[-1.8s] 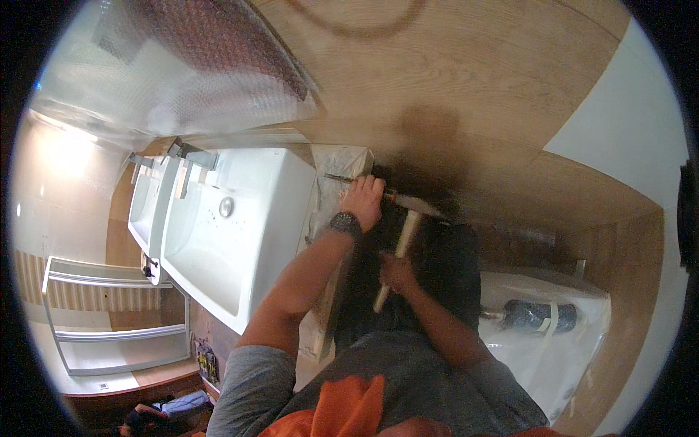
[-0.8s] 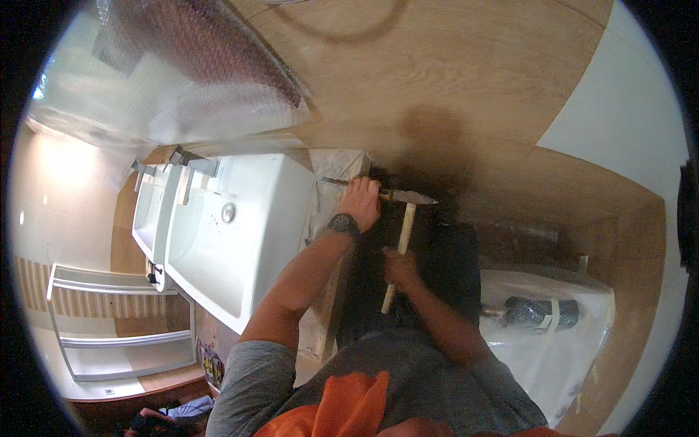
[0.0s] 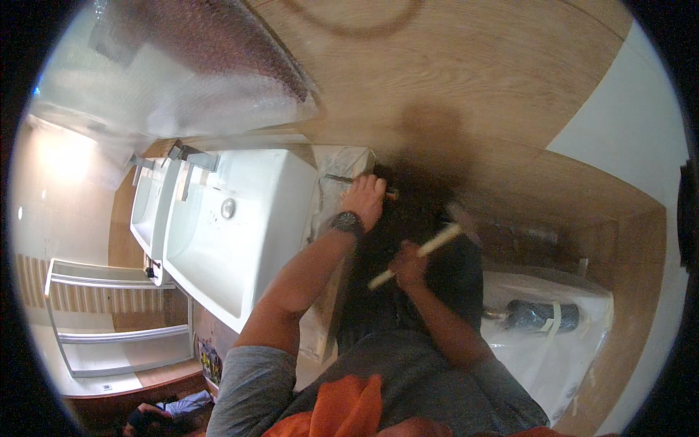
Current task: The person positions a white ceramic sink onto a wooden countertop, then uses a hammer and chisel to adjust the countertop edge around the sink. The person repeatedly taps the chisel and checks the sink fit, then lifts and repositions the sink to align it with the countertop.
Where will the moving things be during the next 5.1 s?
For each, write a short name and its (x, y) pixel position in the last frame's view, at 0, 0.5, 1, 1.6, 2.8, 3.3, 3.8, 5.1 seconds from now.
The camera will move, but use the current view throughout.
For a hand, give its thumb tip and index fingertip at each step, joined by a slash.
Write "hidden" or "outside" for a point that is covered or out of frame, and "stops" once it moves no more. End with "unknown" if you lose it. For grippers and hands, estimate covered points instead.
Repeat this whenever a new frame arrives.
hammer with wooden handle: (428, 247) (411, 240) (404, 244) (405, 240) (433, 234) (430, 231) (436, 232) (439, 239)
chisel with dark and orange handle: (362, 185) (358, 186) (360, 185) (360, 184) (365, 185) (362, 200) (358, 200) (342, 202)
left hand: (375, 194)/(377, 186) (374, 194)/(375, 185) (374, 194)/(375, 186) (374, 194)/(375, 184) (403, 197)/(393, 193) (396, 209)/(376, 211) (394, 211)/(381, 216) (368, 205)/(361, 212)
right hand: (403, 240)/(404, 252) (392, 248)/(393, 249) (381, 252)/(385, 258) (387, 245)/(392, 251) (415, 234)/(421, 242) (411, 232)/(417, 242) (416, 231)/(423, 240) (418, 238)/(426, 247)

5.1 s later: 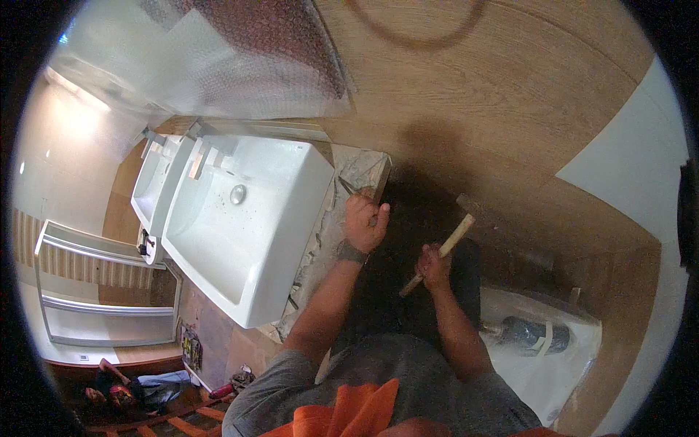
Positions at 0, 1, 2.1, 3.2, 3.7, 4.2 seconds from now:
chisel with dark and orange handle: (359, 200) (385, 202) (395, 218) (374, 200) (377, 228) (380, 221)
left hand: (384, 206)/(376, 211) (420, 221)/(405, 221) (428, 232)/(413, 229) (402, 222)/(398, 218) (410, 265)/(403, 263) (404, 258)/(400, 256)
right hand: (425, 245)/(432, 255) (427, 243)/(433, 256) (431, 240)/(436, 251) (430, 238)/(437, 249) (437, 237)/(443, 249) (436, 236)/(440, 247)

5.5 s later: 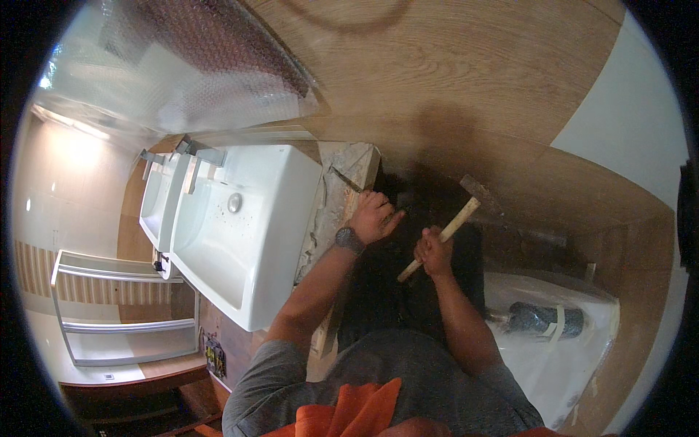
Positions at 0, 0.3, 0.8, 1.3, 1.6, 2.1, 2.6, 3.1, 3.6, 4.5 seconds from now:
hammer with wooden handle: (447, 233) (447, 233) (422, 242) (418, 243) (409, 242) (401, 253) (401, 254) (399, 250) (410, 254) (412, 251)
left hand: (400, 215)/(390, 213) (407, 201)/(396, 201) (405, 213)/(392, 205) (406, 206)/(396, 199) (401, 203)/(396, 198) (395, 197)/(395, 189) (393, 197)/(393, 192) (390, 195)/(392, 192) stops
right hand: (425, 229)/(433, 243) (424, 229)/(432, 243) (400, 245)/(407, 259) (397, 248)/(403, 259) (390, 247)/(397, 258) (379, 253)/(380, 267) (386, 250)/(383, 259) (381, 252)/(378, 254) (380, 251)/(379, 260) (388, 247)/(386, 244)

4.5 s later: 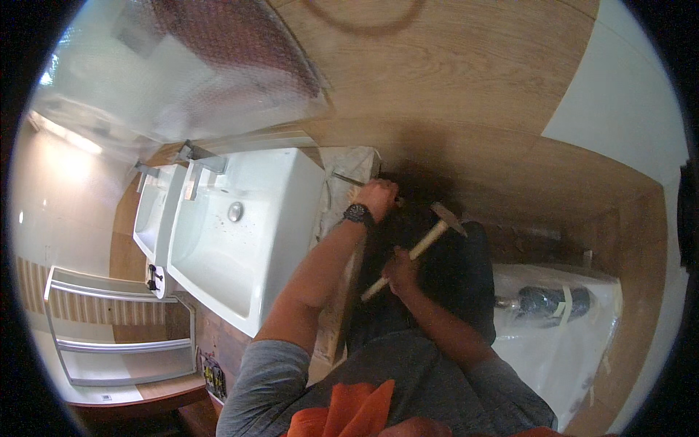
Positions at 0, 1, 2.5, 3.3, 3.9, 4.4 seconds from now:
hammer with wooden handle: (416, 250) (402, 250) (401, 250) (422, 246) (409, 246) (402, 248)
right hand: (392, 248)/(389, 246) (380, 255)/(380, 258) (380, 257)/(384, 262) (396, 245)/(398, 254) (390, 252)/(391, 256) (383, 254)/(386, 258)

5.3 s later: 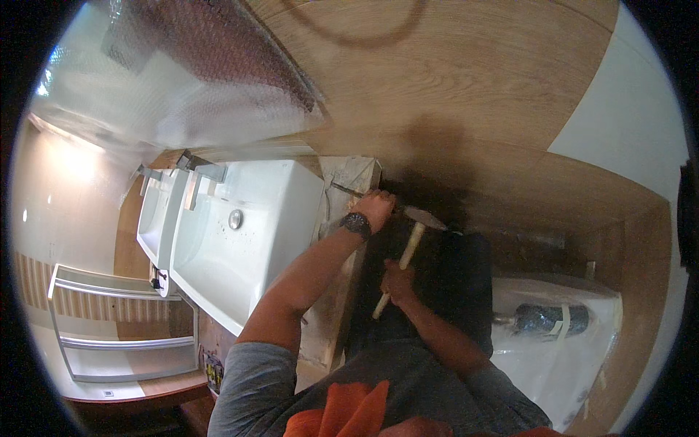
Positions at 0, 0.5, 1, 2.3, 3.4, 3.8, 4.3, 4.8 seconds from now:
hammer with wooden handle: (406, 257) (404, 259) (400, 259) (397, 260) (403, 256) (414, 252) (425, 239) (431, 236)
left hand: (387, 206)/(390, 202) (387, 206)/(388, 202) (387, 207)/(388, 202) (385, 206)/(386, 202) (384, 206)/(385, 202) (391, 212)/(387, 202) (396, 226)/(380, 223) (390, 225)/(376, 222)
right hand: (389, 259)/(382, 264) (382, 265)/(385, 269) (383, 262)/(378, 266) (375, 268)/(377, 267) (393, 260)/(377, 266) (392, 256)/(388, 261) (405, 247)/(409, 259) (411, 244)/(415, 256)

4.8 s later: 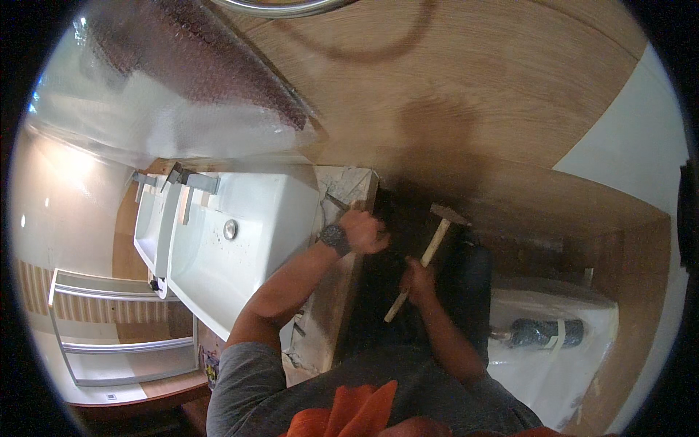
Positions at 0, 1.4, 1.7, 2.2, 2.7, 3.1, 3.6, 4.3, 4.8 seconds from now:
hammer with wooden handle: (428, 256) (339, 323) (310, 354) (287, 325) (280, 291) stops
chisel with dark and orange handle: (355, 214) (351, 227) (351, 227) (351, 227) (372, 230) (390, 232) (385, 220) stops
left hand: (387, 238)/(372, 234) (359, 356)/(354, 351) (294, 383)/(293, 385) (264, 328)/(253, 322) (300, 276)/(272, 256) (305, 260)/(284, 250) (295, 252)/(285, 250) (297, 258)/(284, 249) (295, 259)/(283, 248)
right hand: (408, 256)/(412, 268) (375, 303)/(398, 294) (337, 348)/(342, 330) (339, 324)/(334, 315) (368, 230)/(383, 238) (385, 232)/(398, 232) (379, 220)/(395, 238) (375, 219)/(397, 235) (380, 217)/(399, 230)

